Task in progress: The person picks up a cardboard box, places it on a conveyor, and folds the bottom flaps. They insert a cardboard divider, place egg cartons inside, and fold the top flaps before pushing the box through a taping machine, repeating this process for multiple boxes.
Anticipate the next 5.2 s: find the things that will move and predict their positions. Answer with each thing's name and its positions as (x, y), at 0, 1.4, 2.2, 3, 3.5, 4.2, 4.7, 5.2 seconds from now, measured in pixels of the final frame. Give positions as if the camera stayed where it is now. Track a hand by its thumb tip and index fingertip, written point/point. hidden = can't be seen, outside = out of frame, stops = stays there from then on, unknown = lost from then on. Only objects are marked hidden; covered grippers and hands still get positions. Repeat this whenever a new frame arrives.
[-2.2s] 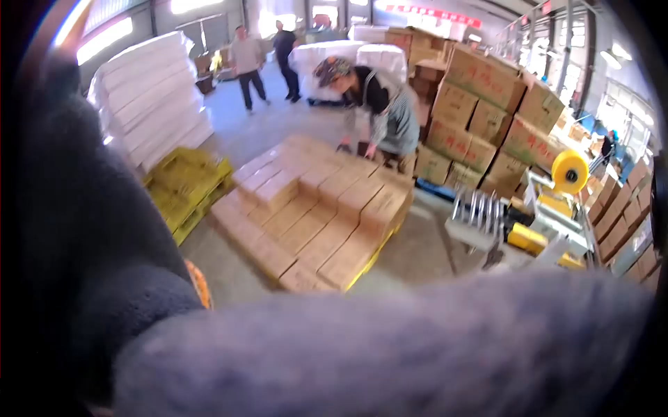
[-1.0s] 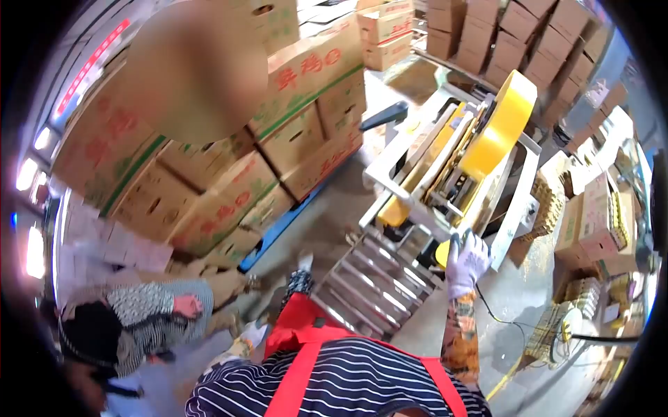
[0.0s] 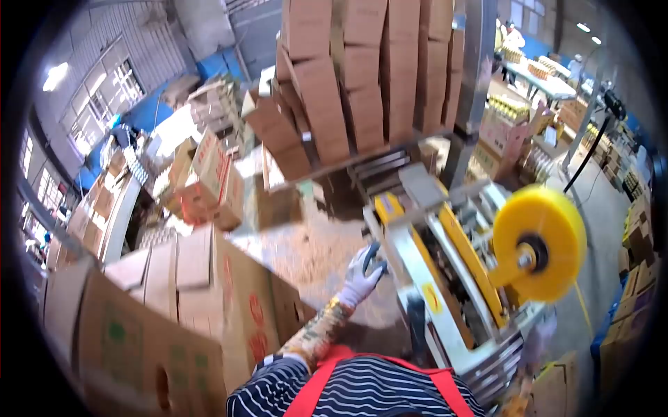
printed cardboard egg box: hidden (281, 34) (397, 103) (381, 83) (484, 199) (431, 227) (395, 103) (401, 154)
left hand: (383, 267)/(375, 246) (306, 63)/(284, 52) (375, 102)/(383, 98) (376, 72)/(382, 71) (414, 166)/(420, 174) (415, 175)/(416, 180) (386, 83)/(399, 75) (377, 148)/(387, 141)
right hand: (542, 320)/(554, 311) (277, 11)/(282, 8) (393, 85)/(401, 80) (399, 79)/(408, 81) (434, 2)/(507, 6) (405, 136)/(438, 152) (442, 98)/(452, 103) (408, 172)/(413, 173)

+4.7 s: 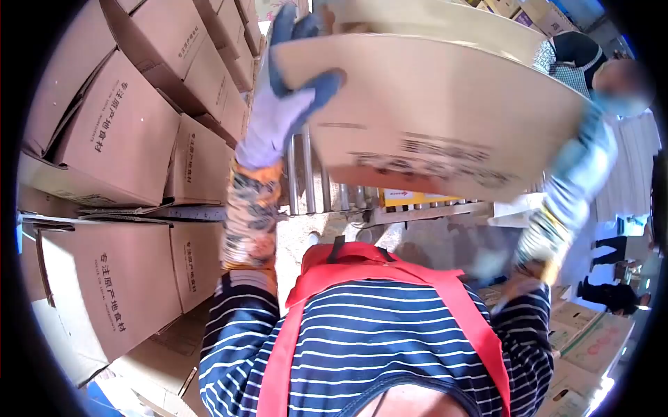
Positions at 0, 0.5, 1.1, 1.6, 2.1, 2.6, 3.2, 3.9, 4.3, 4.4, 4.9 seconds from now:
printed cardboard egg box: (428, 115) (344, 148) (343, 162) (331, 155) (346, 158) (352, 158) (353, 160) (354, 173) (346, 158) (343, 159) (338, 158)
flat cardboard divider sheet: hidden hidden hidden hidden hidden hidden hidden (358, 167) (349, 156) (342, 155) (332, 152)
left hand: (320, 75)/(297, 26) (297, 178)/(293, 154) (303, 184)/(287, 167) (300, 187)/(273, 163) (318, 178)/(310, 163) (315, 158)/(311, 132) (322, 155)/(323, 135) (326, 193)/(333, 183) (329, 205)/(332, 178) (326, 207)/(330, 178) (299, 191)/(281, 158)
right hand: (592, 115)/(582, 102) (398, 160)/(398, 154) (383, 174)/(387, 143) (358, 150)/(358, 129) (395, 165)/(394, 153) (399, 157)/(392, 133) (395, 157)/(385, 132) (390, 180)/(389, 174) (421, 194)/(412, 158) (402, 193)/(389, 163) (378, 177)/(377, 162)

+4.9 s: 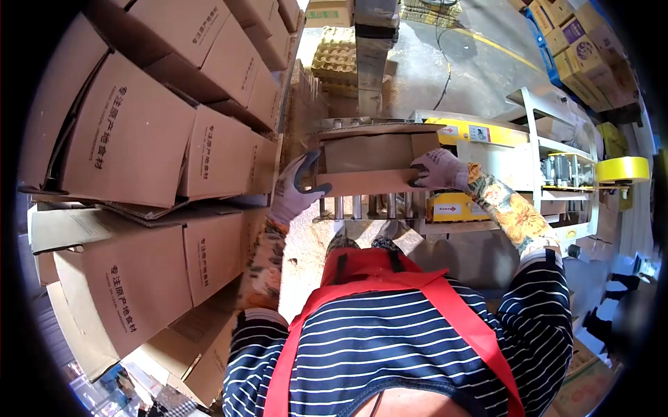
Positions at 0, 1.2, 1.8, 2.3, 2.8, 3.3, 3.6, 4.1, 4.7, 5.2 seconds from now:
printed cardboard egg box: (374, 160) (373, 151) (397, 160) hidden hidden hidden hidden hidden hidden hidden
printed cardboard egg box: (57, 104) (57, 104) (57, 104) (57, 104) hidden hidden hidden (366, 133) (355, 184) (358, 173)
left hand: (326, 191)/(311, 153) (358, 174)/(323, 145) (366, 152)/(345, 129) (415, 159)/(402, 125) (108, 235)/(63, 239) (117, 228)/(89, 226) (122, 342)/(85, 335) (295, 175)/(279, 143) (322, 221)/(307, 185) (346, 214)/(331, 184)
right hand: (414, 185)/(415, 166) (390, 145)/(397, 110) (411, 189)/(421, 161) (168, 173)/(125, 19) unknown

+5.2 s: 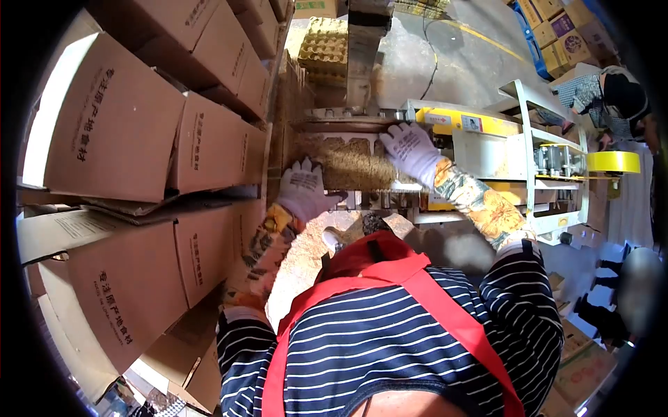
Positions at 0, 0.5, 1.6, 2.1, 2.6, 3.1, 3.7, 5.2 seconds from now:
printed cardboard egg box: (110, 125) (110, 125) (110, 125) (110, 125) (110, 125) (110, 125) (110, 125) (399, 108)
flat cardboard divider sheet: hidden (349, 124) (340, 166) (368, 170) (362, 162) (362, 162) hidden hidden
left hand: (342, 198)/(325, 168) (362, 198)/(356, 177) (348, 199)/(355, 176) (351, 201)/(350, 168) (319, 200)/(312, 158) (337, 185)/(325, 158) (322, 185)/(319, 157) (227, 302)/(181, 283)
right hand: (382, 159)/(375, 144) (383, 147)/(379, 129) (373, 186)/(371, 173) (420, 186)/(427, 140) (410, 198)/(404, 183) (396, 171)/(405, 151) (372, 177)/(368, 151) (609, 233)/(614, 206)

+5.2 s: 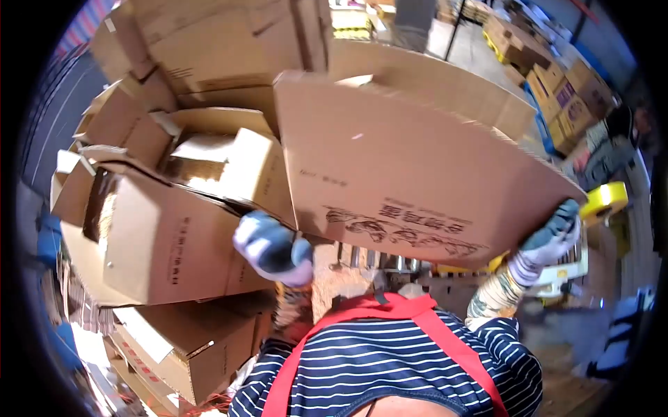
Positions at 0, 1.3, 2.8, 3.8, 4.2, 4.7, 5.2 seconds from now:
printed cardboard egg box: (412, 167) (390, 216) (451, 213) hidden hidden hidden hidden
printed cardboard egg box: (224, 162) (224, 162) (224, 162) (244, 144) (324, 148) (421, 185) (412, 195)
left hand: (304, 234)/(273, 219) (368, 231)/(367, 216) (399, 251)/(405, 244) (266, 216)/(276, 193) (277, 202)/(297, 182) (376, 226)/(391, 185) (375, 238)/(387, 226)
right hand: (558, 214)/(561, 198) (427, 244)/(425, 230) (377, 194)/(380, 162) (302, 196)/(285, 175) (419, 158)/(418, 132) (442, 212)/(442, 205) (432, 233)/(425, 199)

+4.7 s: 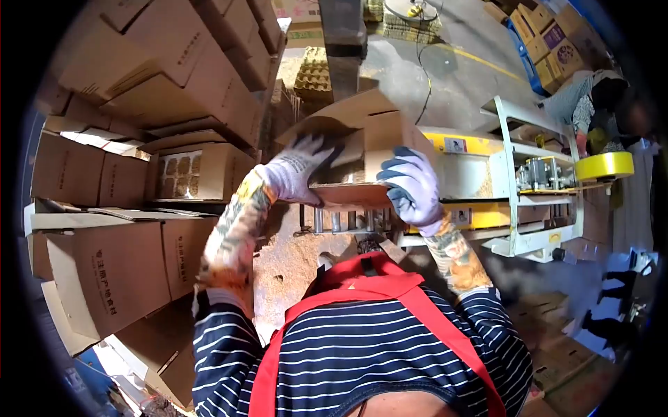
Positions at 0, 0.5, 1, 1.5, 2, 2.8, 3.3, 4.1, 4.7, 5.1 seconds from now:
printed cardboard egg box: (360, 151) (354, 162) (341, 171) (335, 176) (330, 178) (393, 171) (381, 184) hidden hidden hidden
printed cardboard egg box: (198, 172) (198, 172) (198, 172) (198, 172) (198, 172) (198, 172) (199, 176) (356, 186) (358, 168) (358, 174)
flat cardboard divider sheet: hidden hidden hidden hidden hidden hidden hidden hidden (342, 140) (346, 172)
left hand: (316, 204)/(331, 148) (322, 212)/(335, 196) (346, 212)/(353, 204) (297, 217)/(296, 195) (307, 187)/(270, 170) (354, 186)/(367, 174) (235, 217)/(238, 204) (312, 196)/(305, 178) (308, 168)/(289, 159) (289, 163)/(282, 157)
right hand: (388, 190)/(388, 180) (387, 204)/(372, 165) (391, 216)/(393, 186) (387, 212)/(385, 186) (340, 156)/(349, 124) (319, 178)/(316, 149) (224, 211)/(211, 198) (390, 206)/(380, 177) (370, 144)/(367, 135) (358, 195)/(354, 190)

